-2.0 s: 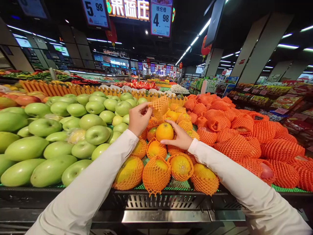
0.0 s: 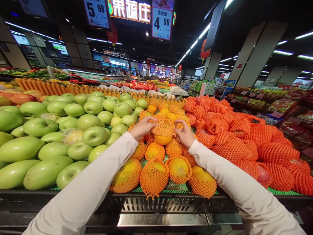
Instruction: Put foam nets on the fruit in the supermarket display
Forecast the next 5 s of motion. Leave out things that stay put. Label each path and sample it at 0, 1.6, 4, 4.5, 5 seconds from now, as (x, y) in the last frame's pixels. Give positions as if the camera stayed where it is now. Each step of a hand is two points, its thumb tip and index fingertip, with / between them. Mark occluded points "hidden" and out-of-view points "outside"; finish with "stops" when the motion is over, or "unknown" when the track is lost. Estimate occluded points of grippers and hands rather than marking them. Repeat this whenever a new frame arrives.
orange: (163, 136) (164, 135) (195, 118) (196, 117) hidden
orange foam net: (164, 129) (164, 134) (195, 117) (197, 117) hidden
left hand: (158, 125)/(158, 122) (152, 128)/(155, 125) unknown
right hand: (173, 128)/(173, 124) (168, 132)/(169, 125) (196, 112)/(198, 116) (197, 111)/(199, 116) unknown

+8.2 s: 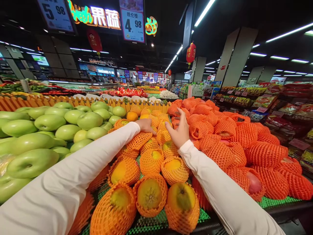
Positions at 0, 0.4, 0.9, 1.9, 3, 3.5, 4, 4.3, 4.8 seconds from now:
orange: hidden hidden hidden hidden (157, 127) (160, 127) (163, 128) (164, 126) (166, 125)
orange foam net: hidden hidden hidden hidden (159, 126) (160, 125) (164, 126) stops
left hand: (157, 136)/(151, 125) (152, 120)/(152, 119) (139, 115)/(140, 115) (156, 127)/(155, 121) (159, 135)/(157, 124) (161, 134)/(160, 121) (153, 129)/(157, 121) (154, 120)/(154, 123) (160, 137)/(163, 115)
right hand: (167, 122)/(176, 108) (167, 122)/(175, 108) (166, 123)/(174, 109) (166, 123)/(172, 110) (166, 119)/(168, 122) (168, 117)/(170, 120) (159, 125)/(164, 119) (164, 121)/(164, 117) (172, 116)/(170, 116)

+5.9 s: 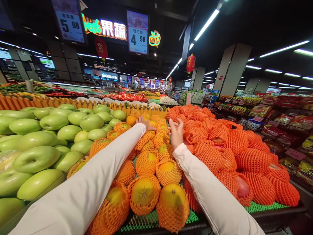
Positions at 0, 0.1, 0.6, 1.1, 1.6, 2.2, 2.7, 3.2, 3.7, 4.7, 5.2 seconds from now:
orange: hidden hidden hidden (133, 136) (133, 137) (129, 119) (130, 150) (129, 151) hidden (129, 153) (119, 153)
orange foam net: hidden hidden (148, 132) (151, 133) (165, 135) (161, 135) (164, 132) (161, 119) (134, 150) (137, 146) (129, 148)
left hand: (159, 131)/(151, 123) (162, 129)/(153, 123) (136, 137)/(135, 136) (137, 124)/(135, 123) (136, 142)/(133, 132) (135, 132)/(129, 115) (134, 157)/(137, 140) (125, 133)/(132, 125) (116, 127)/(138, 128) unknown
right hand: (169, 120)/(175, 118) (167, 122)/(173, 120) (160, 127)/(165, 125) (154, 135)/(158, 131) (169, 134)/(173, 126) (165, 134)/(164, 133) (164, 132)/(167, 130) (160, 133)/(157, 121) (134, 142)/(137, 147) (143, 135)/(148, 138) (121, 162)/(124, 158)

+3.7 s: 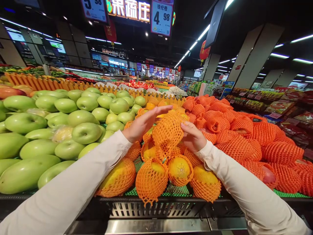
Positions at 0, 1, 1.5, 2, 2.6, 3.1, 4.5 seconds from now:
orange: hidden (162, 135) (160, 133) (162, 133) (165, 137) (170, 128) (173, 124)
orange foam net: (168, 132) (163, 131) (160, 131) (163, 132) (166, 135) (172, 126) (174, 124)
right hand: (179, 123)/(175, 129) (174, 120)/(176, 123) (161, 141)/(161, 138) (173, 130)/(169, 128) (171, 135)/(169, 127) (162, 137)/(170, 120) (163, 136)/(176, 116)

